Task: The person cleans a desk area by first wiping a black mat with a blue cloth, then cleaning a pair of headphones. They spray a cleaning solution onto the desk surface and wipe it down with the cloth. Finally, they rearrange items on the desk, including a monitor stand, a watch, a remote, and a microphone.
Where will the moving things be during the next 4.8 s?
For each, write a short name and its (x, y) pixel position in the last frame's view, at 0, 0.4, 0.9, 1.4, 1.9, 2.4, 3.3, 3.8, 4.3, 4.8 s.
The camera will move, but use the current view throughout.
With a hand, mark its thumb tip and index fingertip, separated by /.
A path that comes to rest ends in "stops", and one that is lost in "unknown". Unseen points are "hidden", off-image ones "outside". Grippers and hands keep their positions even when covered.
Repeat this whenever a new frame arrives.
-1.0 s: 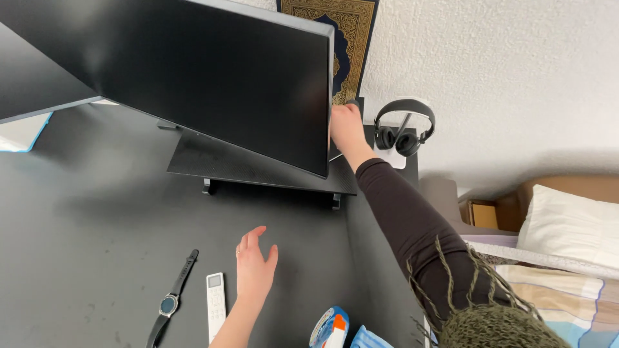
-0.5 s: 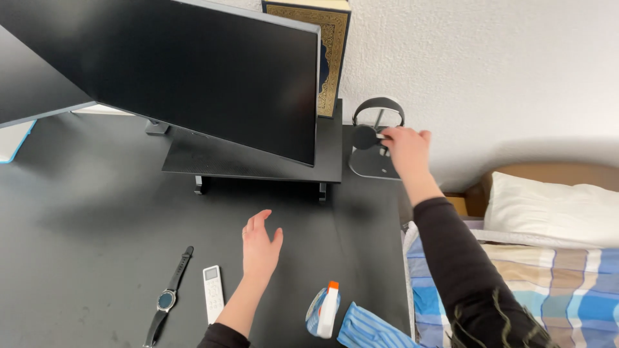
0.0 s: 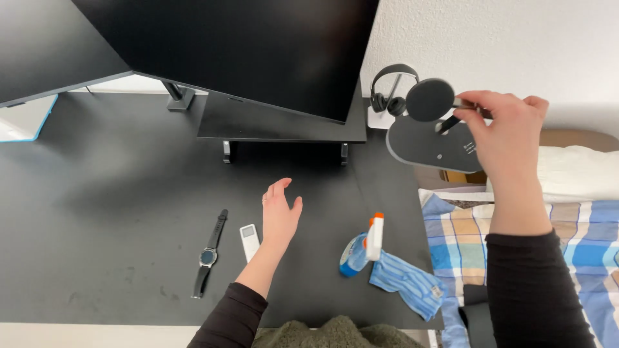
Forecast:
black wireless charging stand: (437, 138) (290, 219) (297, 245) (288, 246) (287, 245) (294, 245) (294, 245) (294, 245) (295, 245) (282, 232)
blue striped cloth: (406, 283) (406, 283) (406, 283) (406, 283) (406, 283) (407, 285) (430, 287) (334, 311) outside (293, 316)
left hand: (298, 201)/(289, 183) (236, 224)/(230, 205) (212, 251)/(210, 233) (211, 251)/(210, 234) (231, 249)/(231, 231) (270, 256)/(272, 241) (285, 273)/(285, 258) (269, 228)/(271, 224) (311, 245)/(308, 238) (283, 223)/(280, 225)
right hand: (452, 111)/(457, 99) (308, 200)/(309, 190) (313, 238)/(315, 229) (305, 240)/(306, 233) (306, 244)/(305, 226) (390, 297)/(395, 284) (445, 279)/(454, 274) (353, 298)/(360, 293) outside (306, 305)/(319, 298)

